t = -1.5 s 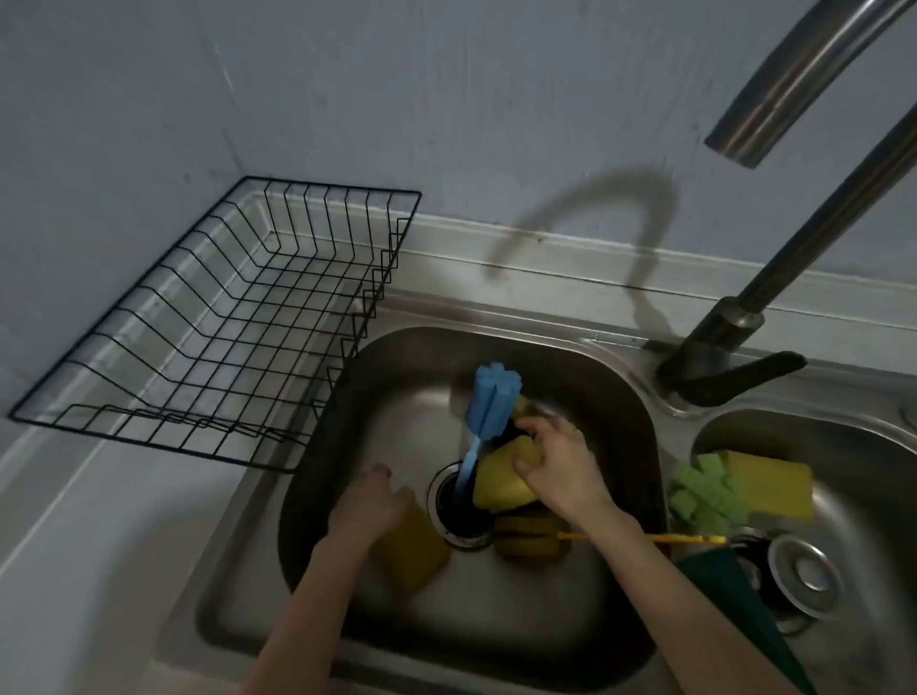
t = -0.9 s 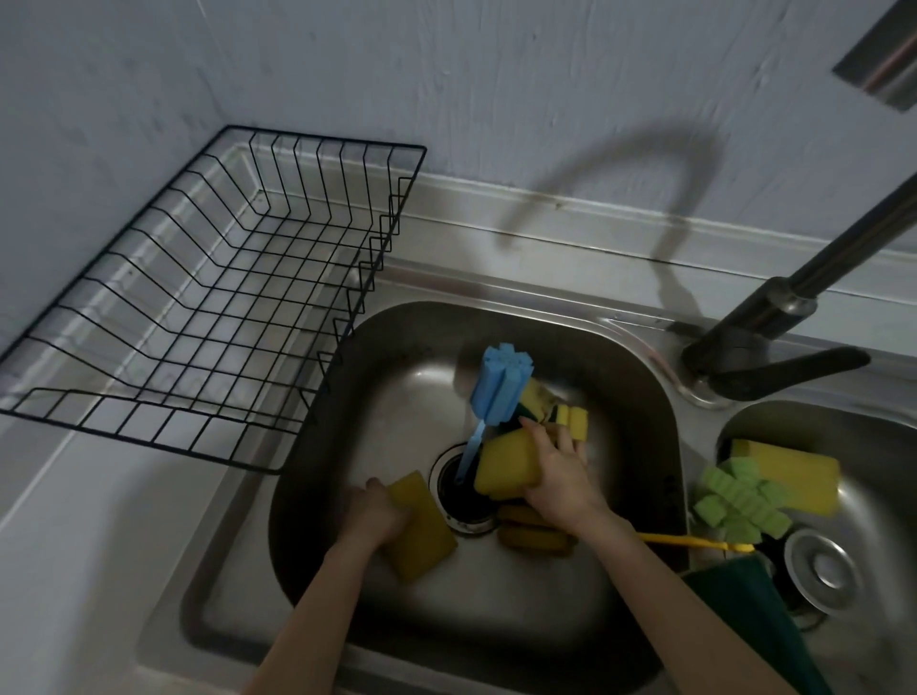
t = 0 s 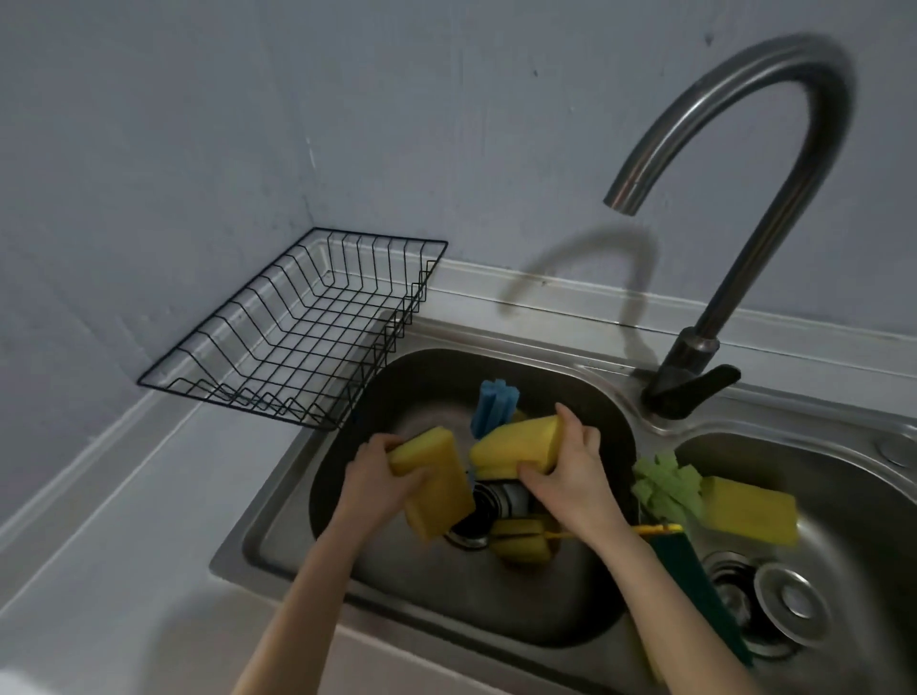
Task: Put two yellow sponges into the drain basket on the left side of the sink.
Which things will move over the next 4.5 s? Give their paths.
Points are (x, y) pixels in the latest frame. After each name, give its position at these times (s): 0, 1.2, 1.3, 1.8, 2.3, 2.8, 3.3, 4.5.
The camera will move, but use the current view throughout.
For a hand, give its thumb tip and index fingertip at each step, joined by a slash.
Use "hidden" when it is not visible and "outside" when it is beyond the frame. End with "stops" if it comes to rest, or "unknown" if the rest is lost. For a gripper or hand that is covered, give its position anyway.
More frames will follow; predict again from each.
yellow sponge with green scouring pad: (434, 480) (227, 361) (235, 334) (260, 316) (279, 299) (308, 301) (335, 310) (327, 311)
yellow sponge with green scouring pad: (516, 447) (286, 310) (287, 279) (318, 249) (331, 279) (333, 278) (341, 279) (341, 279)
left hand: (425, 465)/(396, 430) (184, 300)/(187, 287) (193, 288)/(196, 272) (250, 294)/(227, 254) (274, 296)/(259, 257) (297, 303)/(306, 266) (318, 305)/(340, 278) (321, 305)/(332, 281)
right hand: (511, 463)/(555, 393) (252, 322)/(317, 243) (255, 296)/(319, 220) (301, 265)/(332, 211) (328, 294)/(335, 258) (329, 285)/(339, 260) (349, 286)/(355, 296) (344, 295)/(359, 282)

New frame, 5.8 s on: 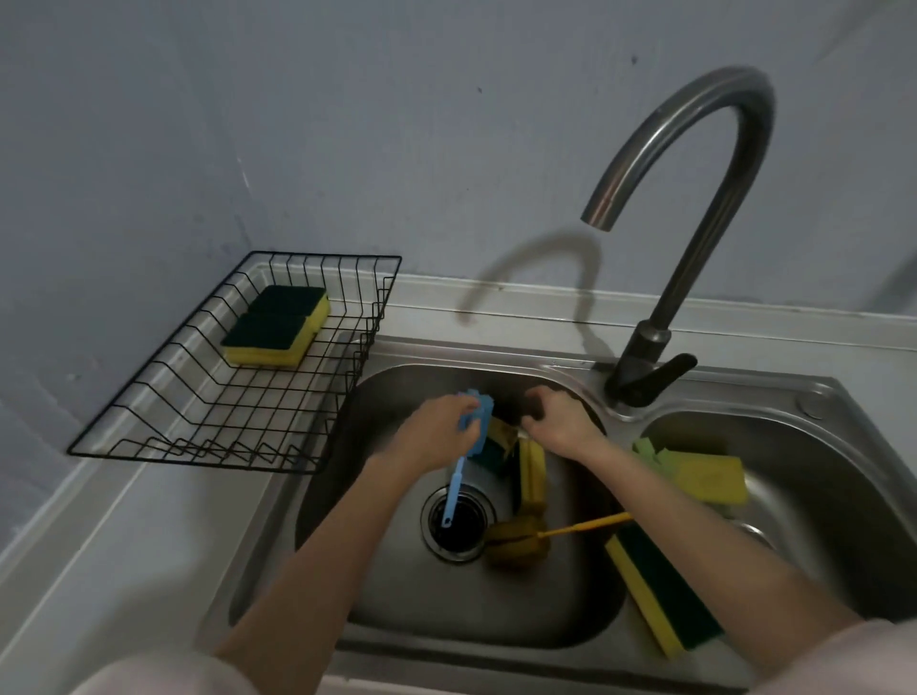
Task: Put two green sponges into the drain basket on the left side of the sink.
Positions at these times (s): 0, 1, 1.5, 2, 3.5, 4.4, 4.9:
yellow sponge with green scouring pad: (496, 443) (494, 426) (500, 415) (483, 376) (181, 347) (191, 361) (187, 361)
yellow sponge with green scouring pad: (530, 471) (525, 472) (529, 468) (508, 437) (276, 387) (274, 386) (268, 382)
left hand: (481, 423)/(481, 406) (505, 453)/(468, 410) (507, 432)/(476, 402) (489, 387)/(457, 346) (174, 360)/(153, 310) (175, 373)/(158, 331) (171, 372)/(148, 330)
right hand: (520, 420)/(527, 392) (506, 465)/(538, 438) (512, 443)/(540, 418) (506, 409)/(513, 393) (257, 354)/(276, 352) (268, 408)/(266, 354) (244, 404)/(252, 354)

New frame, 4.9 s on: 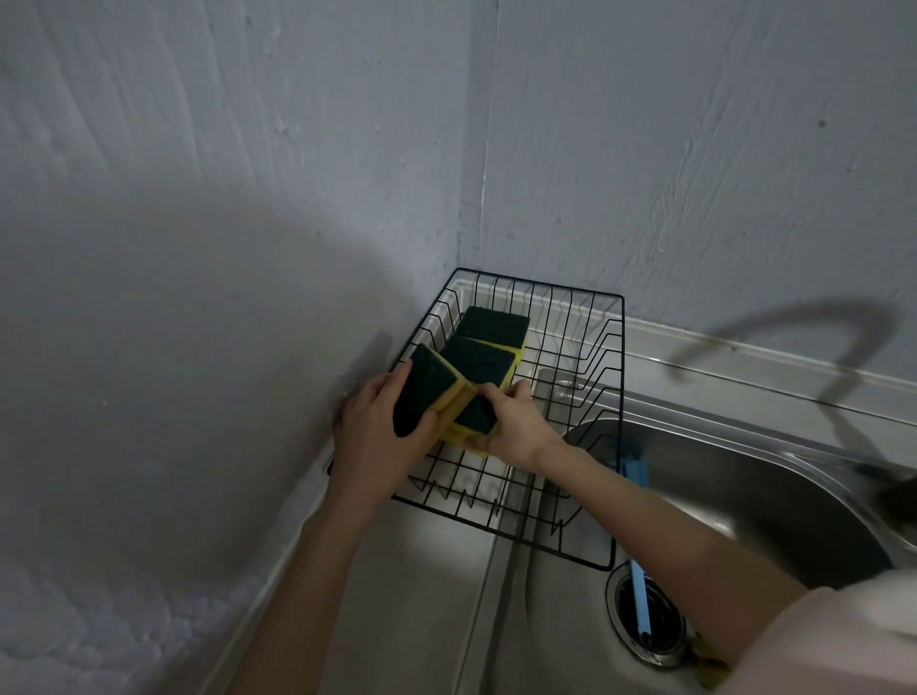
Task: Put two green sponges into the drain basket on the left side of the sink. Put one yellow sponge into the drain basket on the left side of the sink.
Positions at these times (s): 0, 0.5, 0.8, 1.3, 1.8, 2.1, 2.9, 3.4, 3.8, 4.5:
yellow sponge with green scouring pad: (433, 390) (433, 393) (450, 409) (467, 454) (454, 457) (454, 453) (440, 456) stops
yellow sponge with green scouring pad: (476, 414) (474, 409) (488, 402) (461, 401) stops
left hand: (436, 408)/(408, 354) (436, 414)/(409, 359) (453, 431)/(441, 369) (453, 466)/(466, 417) (452, 451)/(453, 429) (459, 448)/(456, 425) (590, 479)/(591, 438) (883, 632)/(862, 567) outside outside
right hand: (466, 440)/(470, 384) (462, 430)/(468, 375) (497, 400)/(502, 372) (479, 448)/(476, 455) (462, 448)/(466, 454) (473, 446)/(483, 441) (630, 497)/(612, 441) outside/(894, 542) outside outside

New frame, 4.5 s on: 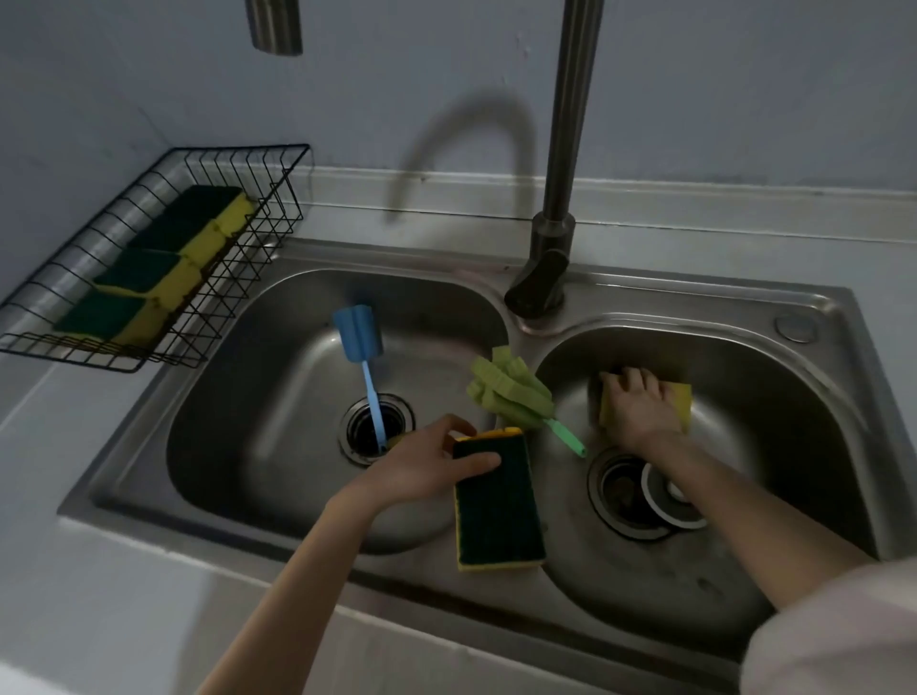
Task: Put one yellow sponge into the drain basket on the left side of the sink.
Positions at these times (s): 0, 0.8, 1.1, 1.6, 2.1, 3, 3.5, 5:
yellow sponge with green scouring pad: (497, 500) (491, 500) (468, 491) (366, 462) (162, 382) (65, 260) (129, 254) (183, 222)
yellow sponge with green scouring pad: (652, 404) (614, 390) (616, 383) (515, 333) (265, 262) (152, 166) (178, 175) (190, 178)
left hand: (496, 453)/(481, 432) (487, 450)/(479, 418) (460, 440)/(458, 416) (333, 414)/(348, 390) (96, 340)/(133, 316) outside/(20, 225) (47, 223)/(91, 219) (125, 214)/(126, 197)
right hand: (600, 417)/(605, 369) (585, 406)/(614, 350) (584, 382)/(615, 317) (492, 355)/(522, 229) (259, 288)/(281, 210) (150, 193)/(181, 151) (184, 199)/(202, 163) (156, 206)/(167, 227)

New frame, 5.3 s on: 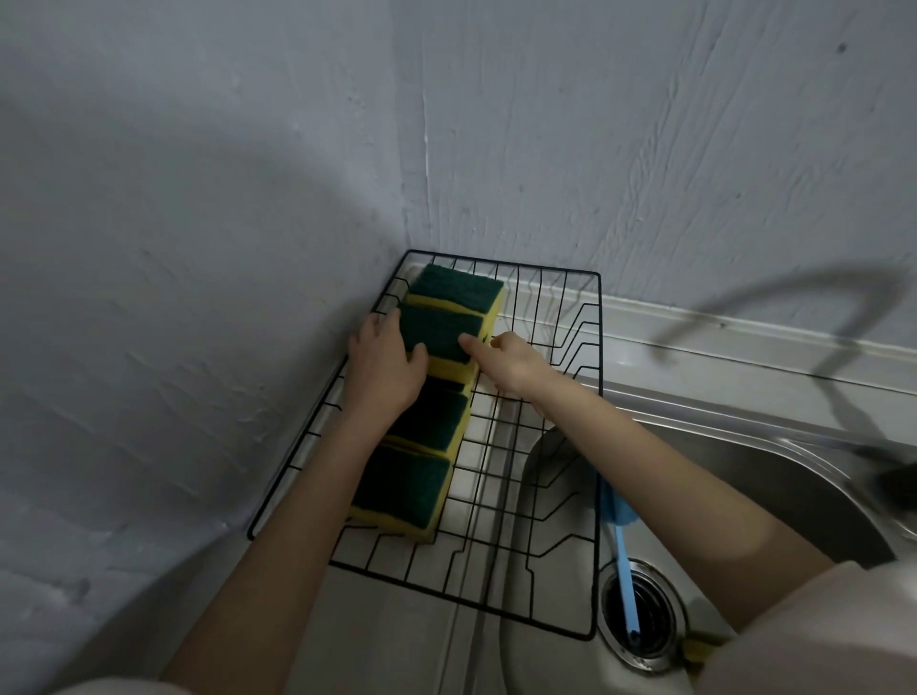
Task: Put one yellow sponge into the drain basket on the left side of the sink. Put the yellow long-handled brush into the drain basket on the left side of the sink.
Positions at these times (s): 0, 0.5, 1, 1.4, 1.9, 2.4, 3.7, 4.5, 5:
yellow long-handled sponge brush: (798, 656) (798, 656) (798, 656) (798, 656) (772, 659) (788, 682) (732, 330) (604, 314) (616, 321)
left hand: (419, 340)/(400, 308) (527, 353)/(512, 303) (712, 496)/(694, 441) (793, 644)/(766, 573) outside/(780, 674) outside/(751, 647) (655, 419)/(651, 345) (558, 343)/(551, 312) (586, 341)/(580, 301)
right hand: (460, 331)/(475, 354) (576, 335)/(580, 325) (720, 462)/(706, 441) (791, 591)/(769, 551) outside/(793, 664) outside (878, 293)/(830, 314) (668, 289)/(640, 291) (671, 343)/(651, 332)

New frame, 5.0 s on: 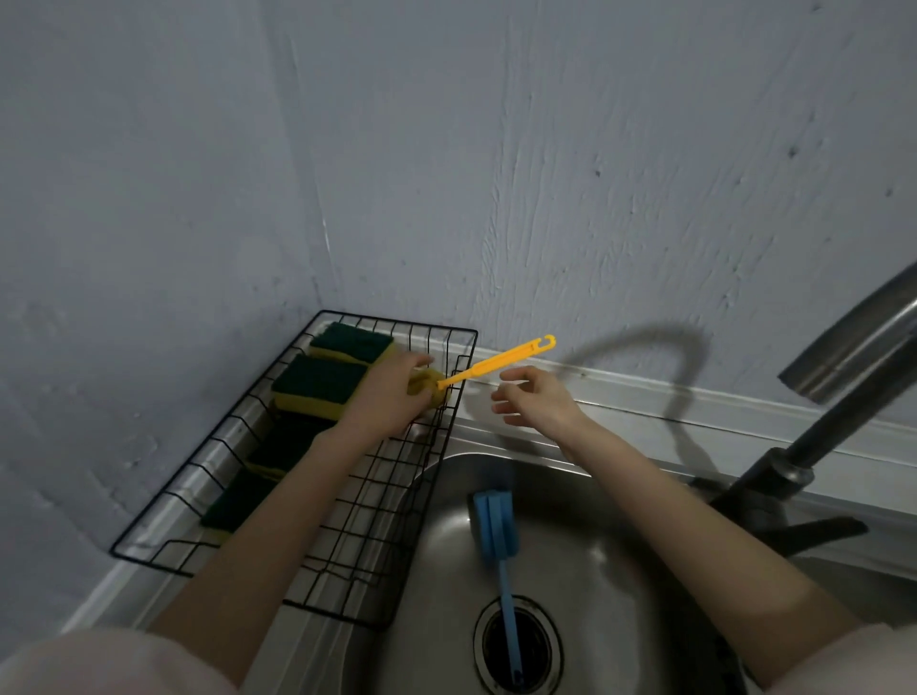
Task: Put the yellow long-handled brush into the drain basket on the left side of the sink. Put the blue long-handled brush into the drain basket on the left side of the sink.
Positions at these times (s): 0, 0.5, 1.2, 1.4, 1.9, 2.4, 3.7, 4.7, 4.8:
blue long-handled sponge brush: (503, 573) (503, 573) (507, 571) (504, 570) (510, 565) (542, 548) (458, 401) (461, 415) (461, 417)
left hand: (434, 384)/(435, 352) (516, 460)/(525, 430) (511, 553)/(501, 502) (501, 551)/(499, 507) (495, 536)/(511, 497) (492, 516)/(514, 458) (404, 435)/(387, 387) (419, 437)/(409, 392) (425, 429)/(421, 392)
right hand: (504, 386)/(497, 378) (541, 444)/(534, 441) (531, 576)/(526, 564) (511, 585)/(513, 569) (511, 573)/(504, 568) (543, 548)/(525, 540) (492, 372)/(479, 372) (507, 427)/(507, 419) (521, 442)/(516, 431)

